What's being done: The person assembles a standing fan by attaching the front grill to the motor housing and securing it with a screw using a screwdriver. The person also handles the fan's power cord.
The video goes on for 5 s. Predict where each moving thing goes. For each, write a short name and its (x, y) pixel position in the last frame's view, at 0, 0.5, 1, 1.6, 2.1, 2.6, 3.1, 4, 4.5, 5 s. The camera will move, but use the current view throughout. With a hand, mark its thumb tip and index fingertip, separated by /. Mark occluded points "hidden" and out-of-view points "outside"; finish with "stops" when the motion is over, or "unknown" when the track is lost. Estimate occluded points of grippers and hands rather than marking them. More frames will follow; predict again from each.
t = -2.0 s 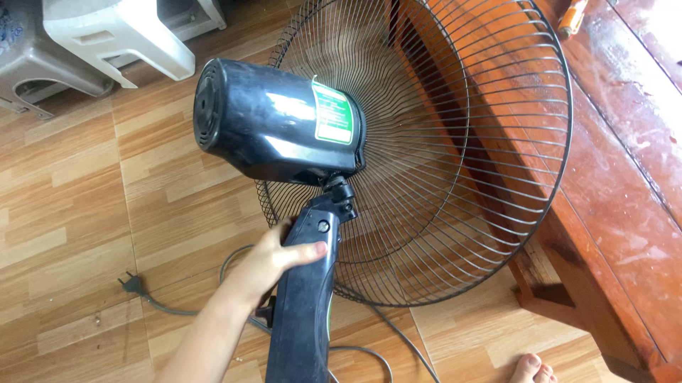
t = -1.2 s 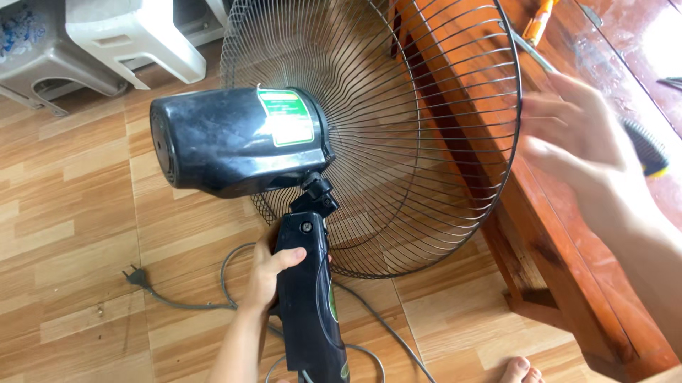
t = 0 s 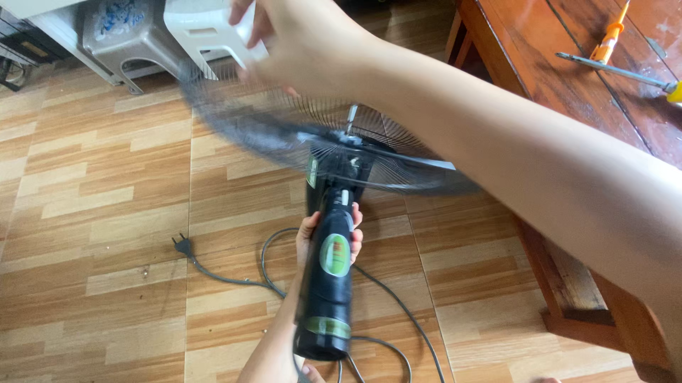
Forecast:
black fan head with wire grill and power cord: (342, 170) (328, 171) (348, 232) (363, 293) (349, 248) (349, 231) (347, 225) (356, 214) stops
left hand: (316, 215)/(353, 208) (294, 211)/(348, 202) (281, 244)/(330, 249) (325, 322)/(366, 344) (335, 305)/(356, 271) (333, 281)/(369, 281) (334, 269)/(355, 263) (339, 254)/(372, 262) (339, 258)/(383, 263) (347, 258)/(387, 267)
right hand: (251, 70)/(251, 25) (346, 142)/(357, 113) (424, 112)/(443, 93) (508, 259)/(523, 234) (483, 272)/(499, 250) (456, 242)/(478, 220) (483, 225)/(496, 200) (477, 216)/(490, 186) (443, 218)/(469, 191) (457, 217)/(499, 184)

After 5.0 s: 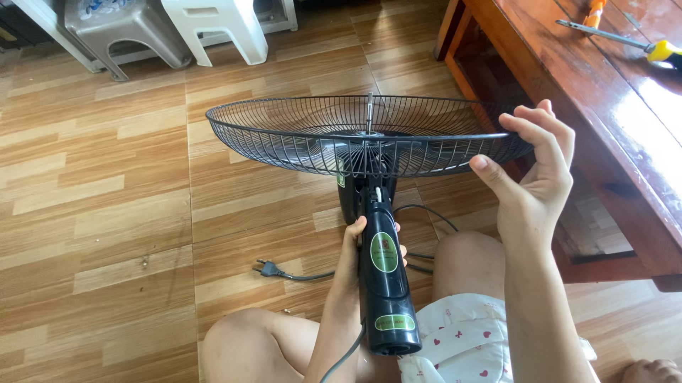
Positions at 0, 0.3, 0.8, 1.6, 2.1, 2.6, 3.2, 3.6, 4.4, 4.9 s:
black fan head with wire grill and power cord: (369, 172) (372, 171) (388, 177) (414, 142) (521, 114) (373, 181) (372, 168) stops
left hand: (361, 216)/(394, 225) (372, 219)/(382, 210) (381, 222)/(357, 200) (480, 224)/(486, 192) (677, 172)/outside (365, 225)/(347, 209) (377, 214)/(361, 198) (375, 213)/(362, 198) (374, 213)/(361, 199) (369, 200)/(382, 203)
right hand: (469, 158)/(502, 128) (492, 158)/(519, 120) (525, 178)/(546, 138) (668, 88)/(666, 89) outside (563, 244)/(562, 232) (392, 183)/(393, 179) (387, 184)/(389, 177) (389, 184)/(392, 179) (395, 182)/(393, 178)

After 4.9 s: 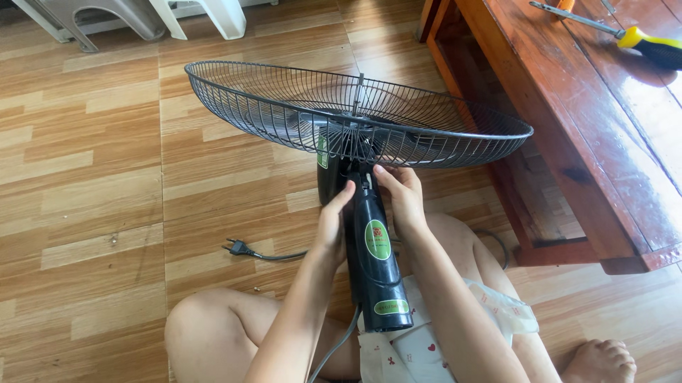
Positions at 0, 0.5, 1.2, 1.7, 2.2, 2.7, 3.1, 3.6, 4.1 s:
black fan head with wire grill and power cord: (355, 153) (346, 159) (326, 160) (374, 205) (458, 183) (431, 183) (398, 214) (361, 187) (377, 152)
left hand: (351, 185)/(366, 189) (368, 193)/(370, 194) (350, 234)/(303, 177) (401, 282)/(361, 249) (462, 271)/(441, 222) (445, 266)/(412, 224) (429, 279)/(397, 254) (385, 246)/(353, 211) (383, 199)/(359, 188)
right hand: (379, 167)/(377, 163) (365, 176)/(373, 166) (350, 189)/(328, 177) (386, 209)/(363, 204) (427, 209)/(411, 203) (424, 212)/(405, 212) (399, 226)/(379, 221) (376, 230)/(361, 198) (402, 183)/(370, 181)

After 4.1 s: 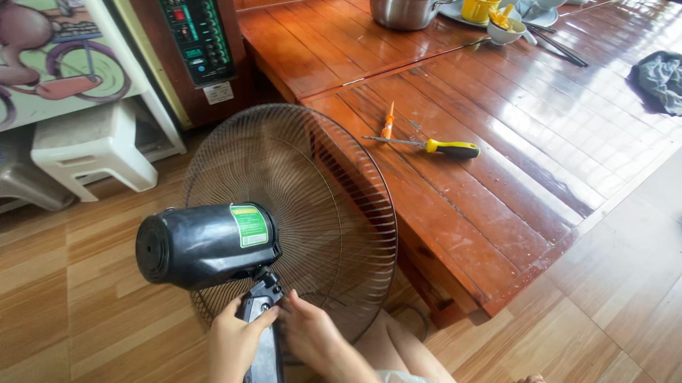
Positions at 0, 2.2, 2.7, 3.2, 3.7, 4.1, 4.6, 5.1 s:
black fan head with wire grill and power cord: (262, 270) (251, 256) (245, 263) (229, 288) (227, 298) (221, 308) (216, 309) (213, 313)
small metal screw: hidden hidden (297, 319) (302, 381) hidden hidden hidden hidden
left hand: (276, 311)/(258, 305) (232, 288)/(228, 280) (214, 309)/(215, 287) outside outside outside outside outside

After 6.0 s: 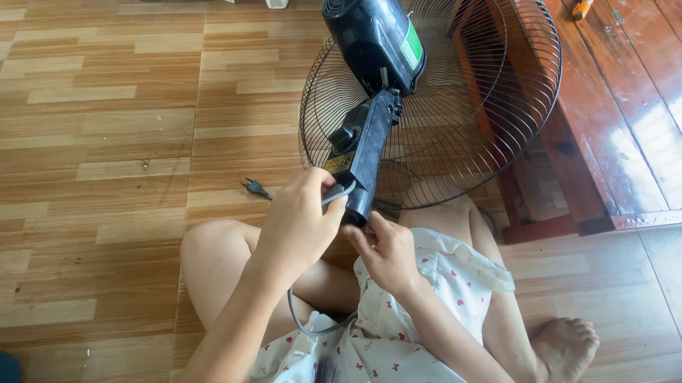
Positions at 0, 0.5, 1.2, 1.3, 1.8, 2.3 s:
left hand: (340, 195)/(328, 187) (341, 202)/(326, 202) (344, 198)/(324, 196) (344, 200)/(328, 195) (344, 194)/(342, 184) (378, 142)/(357, 147)
right hand: (348, 230)/(368, 234) (390, 202)/(386, 210) (389, 184)/(347, 200) (387, 182)/(347, 194) (384, 160)/(350, 171) (381, 126)/(394, 152)

